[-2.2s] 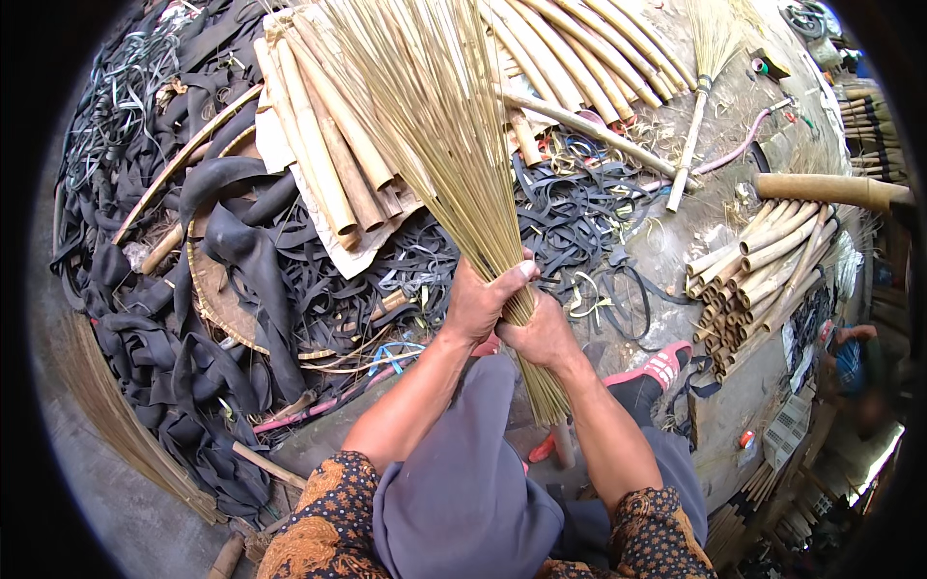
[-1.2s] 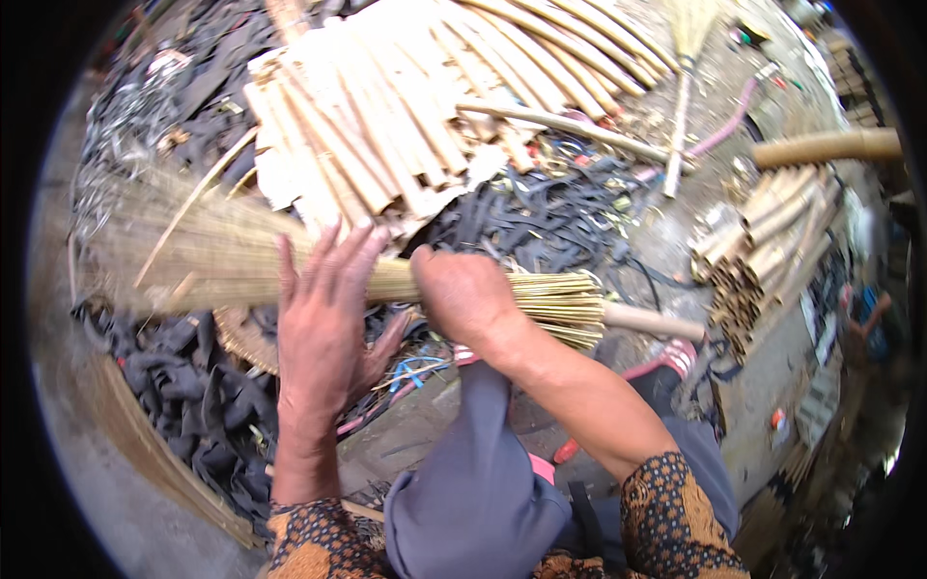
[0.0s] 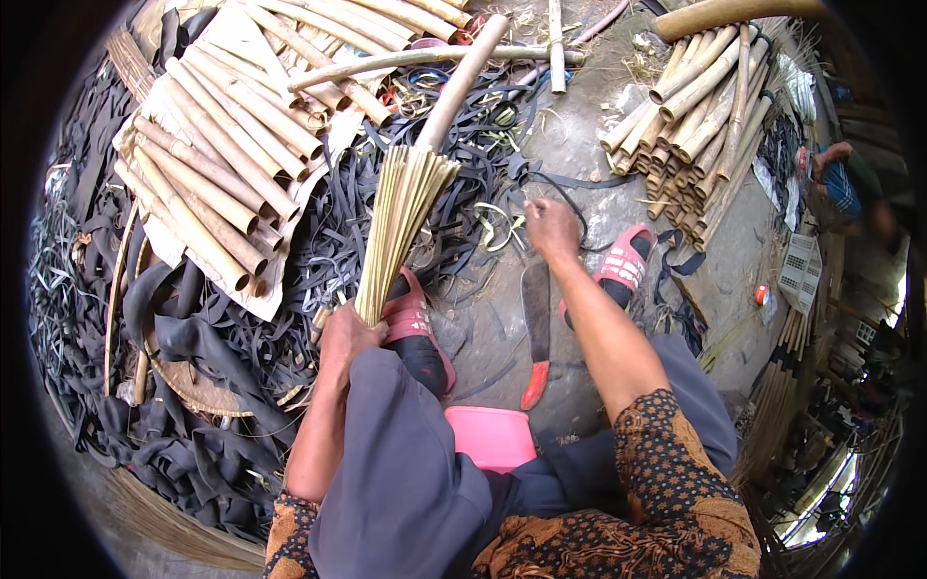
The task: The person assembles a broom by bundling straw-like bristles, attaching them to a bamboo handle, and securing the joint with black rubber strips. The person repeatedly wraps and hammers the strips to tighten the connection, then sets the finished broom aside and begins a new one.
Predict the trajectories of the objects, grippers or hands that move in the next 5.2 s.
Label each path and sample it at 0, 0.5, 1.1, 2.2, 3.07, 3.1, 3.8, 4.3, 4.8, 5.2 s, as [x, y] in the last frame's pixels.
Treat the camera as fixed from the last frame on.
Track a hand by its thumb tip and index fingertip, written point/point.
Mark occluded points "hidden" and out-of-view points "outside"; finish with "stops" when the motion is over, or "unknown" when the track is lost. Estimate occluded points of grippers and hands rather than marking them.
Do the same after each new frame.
straw broom with bamboo handle: [368, 311] [377, 310] [376, 307] [402, 292] [426, 336] [424, 336] [412, 303] [413, 298] [416, 314] [419, 316]
black rubber strip: [558, 191] [529, 212] [536, 227] [434, 302] [444, 326] [441, 326] [408, 290] [422, 304] [430, 302] [435, 299]
left hand: [384, 328]/[367, 314] [392, 328]/[373, 311] [391, 322]/[374, 306] [405, 302]/[385, 273] [443, 362]/[449, 346] [444, 365]/[451, 352] [427, 313]/[419, 300] [421, 308]/[406, 288] [452, 333]/[438, 301] [438, 332]/[417, 295]
right hand: [527, 205]/[530, 212] [530, 204]/[533, 196] [546, 240]/[555, 226] [448, 299]/[443, 315] [438, 289]/[442, 280] [434, 285]/[441, 279] [388, 263]/[402, 286] [438, 329]/[439, 339] [445, 310]/[452, 314] [442, 300]/[450, 313]

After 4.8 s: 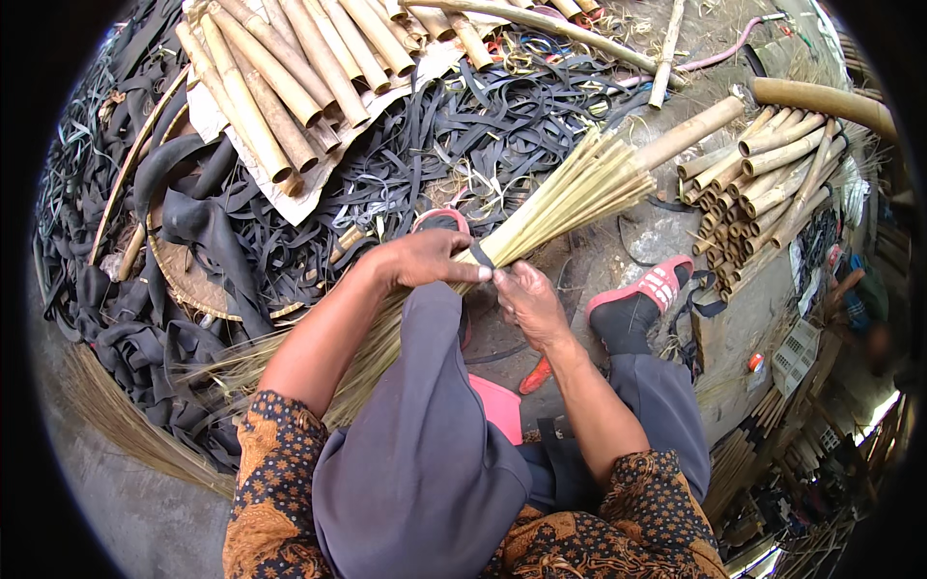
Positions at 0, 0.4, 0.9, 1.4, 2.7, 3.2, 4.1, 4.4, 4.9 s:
black rubber strip: [481, 256] [483, 255] [493, 286] [491, 256] [486, 247] [486, 246] hidden hidden hidden
machete with red-orange handle: [550, 358] [550, 358] [550, 358] [550, 358] [550, 358] [550, 358] [550, 358] [550, 358] [586, 351]
left hand: [496, 294]/[484, 258] [471, 289]/[460, 246] [493, 270]/[472, 261] [496, 276]/[479, 241] [491, 263]/[473, 238] [494, 261]/[474, 243] [523, 248]/[491, 213] [501, 264]/[483, 234] [500, 265]/[483, 234]
right hand: [494, 269]/[496, 275] [491, 258]/[493, 274] [519, 343]/[509, 351] [518, 277]/[517, 263] [489, 276]/[502, 273] [496, 274]/[506, 266] [462, 276]/[463, 280] [532, 328]/[567, 317] [545, 340]/[560, 337]

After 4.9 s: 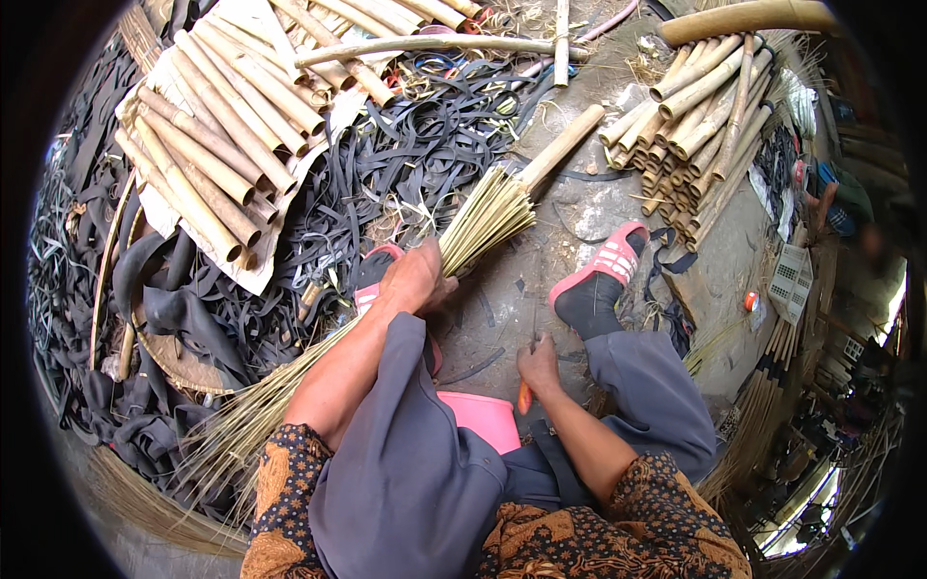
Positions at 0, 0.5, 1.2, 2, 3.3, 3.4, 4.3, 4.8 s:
machete with red-orange handle: [532, 345] [568, 245] [541, 256] [542, 274] [505, 295] [512, 293] [506, 289] [574, 241]
left hand: [449, 283]/[427, 259] [454, 286]/[431, 263] [455, 287]/[432, 262] [463, 293]/[456, 288] [456, 290]/[448, 277] [459, 285]/[450, 272] [454, 291]/[443, 271] [456, 292]/[429, 282]
right hand: [521, 342]/[536, 335] [569, 241]/[572, 248] [537, 275]/[545, 282] [557, 276]/[565, 276] [540, 303]/[544, 299] [539, 302]/[546, 301] [531, 302]/[540, 303] [575, 252]/[575, 257]

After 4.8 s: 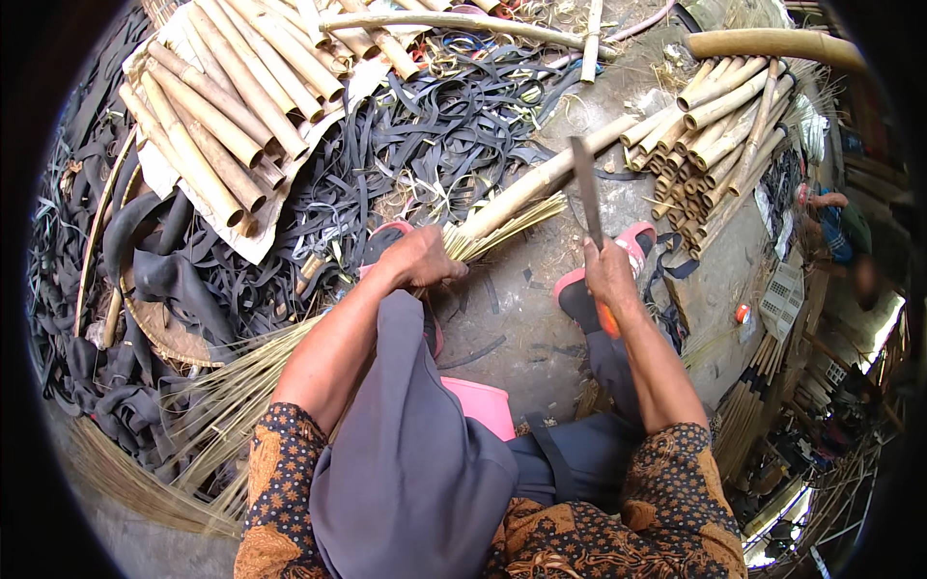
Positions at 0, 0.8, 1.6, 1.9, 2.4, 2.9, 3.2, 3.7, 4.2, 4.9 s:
machete with red-orange handle: [595, 236] [532, 276] [535, 280] [506, 288] [550, 253] [503, 288] [586, 235] [504, 282] [517, 272] [494, 287]
left hand: [465, 276]/[436, 264] [464, 268]/[432, 237] [469, 276]/[441, 256] [471, 275]/[445, 256] [473, 272]/[439, 257] [472, 278]/[437, 248] [464, 274]/[432, 249] [465, 267]/[436, 235] [456, 282]/[435, 259] [458, 271]/[429, 245]
right hand: [586, 247]/[585, 252] [538, 284]/[541, 283] [540, 293]/[544, 293] [521, 299]/[526, 300] [560, 267]/[566, 267] [513, 305]/[518, 304] [575, 246]/[576, 251] [516, 295]/[520, 295] [510, 286]/[518, 293] [496, 298]/[507, 302]

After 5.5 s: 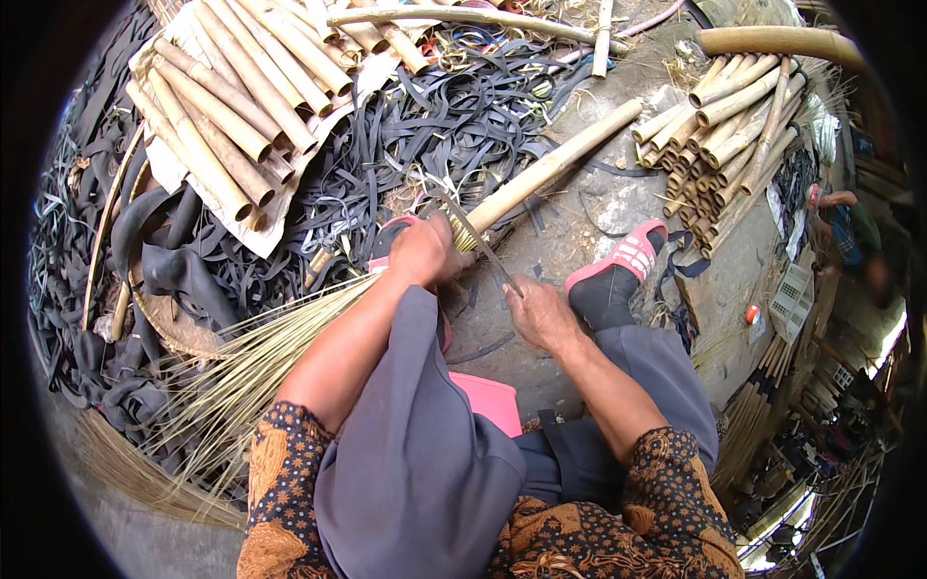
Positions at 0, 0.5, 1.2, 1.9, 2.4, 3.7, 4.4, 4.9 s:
straw broom with bamboo handle: [430, 252] [434, 248] [429, 252] [433, 245] [427, 249] [429, 253] [436, 262] [412, 270]
black rubber strip: hidden hidden hidden hidden hidden hidden [449, 275] [436, 259]
machete with red-orange handle: [504, 275] [505, 272] [512, 269] [515, 270] [518, 264] [512, 269] [567, 277] [537, 280]
left hand: [471, 260]/[438, 242] [471, 263]/[445, 249] [460, 258]/[427, 240] [468, 258]/[432, 244] [462, 253]/[430, 235] [459, 260]/[445, 248] [481, 273]/[465, 254] [458, 280]/[422, 240]
right hand: [505, 288]/[517, 292] [511, 288]/[521, 293] [515, 279]/[523, 282] [515, 282]/[523, 283] [516, 276]/[523, 279] [511, 284]/[518, 287] [546, 276]/[584, 252] [465, 258]/[433, 215]

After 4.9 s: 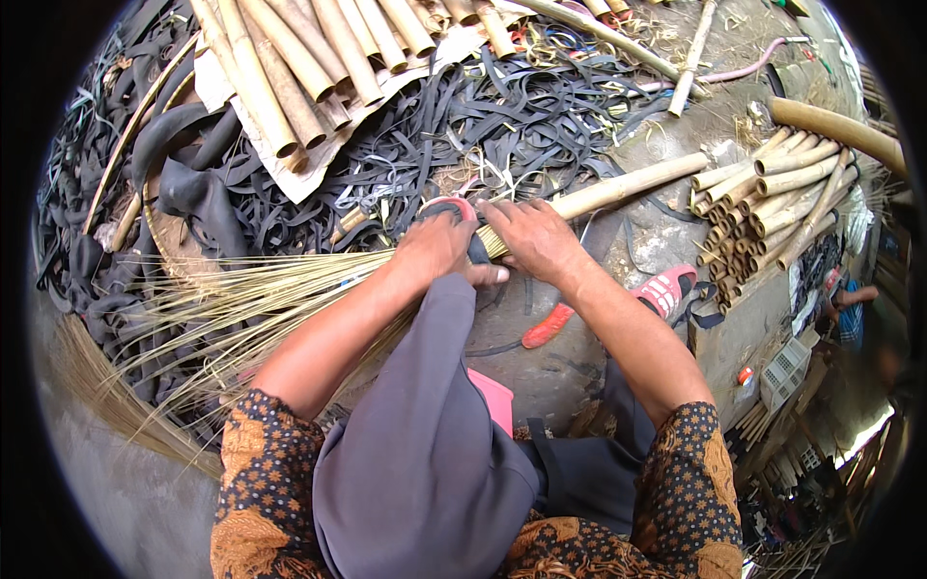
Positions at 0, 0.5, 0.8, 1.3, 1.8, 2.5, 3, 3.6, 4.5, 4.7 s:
straw broom with bamboo handle: [449, 253] [441, 257] [440, 253] [448, 238] [453, 238] [434, 239] [454, 231] [451, 229] [446, 233] [445, 234]
black rubber strip: [477, 249] [473, 244] [474, 239] hidden hidden [486, 218] hidden hidden hidden hidden
black rubber strip: hidden hidden hidden hidden hidden hidden hidden [543, 134] [518, 223] [515, 224]
left hand: [494, 276]/[467, 226] [428, 274]/[418, 238] [434, 280]/[422, 230] [486, 235]/[472, 221] [506, 230]/[485, 223] [462, 221]/[457, 212] [501, 244]/[482, 211] [477, 218]/[476, 215] [484, 245]/[478, 205] [480, 249]/[474, 210]
right hand: [504, 255]/[485, 204] [508, 246]/[497, 218] [506, 237]/[501, 217] [516, 235]/[502, 184] [511, 242]/[495, 183] [515, 229]/[506, 200] [510, 228]/[501, 199] [531, 146]/[539, 136] [529, 256]/[514, 250] [524, 240]/[508, 236]

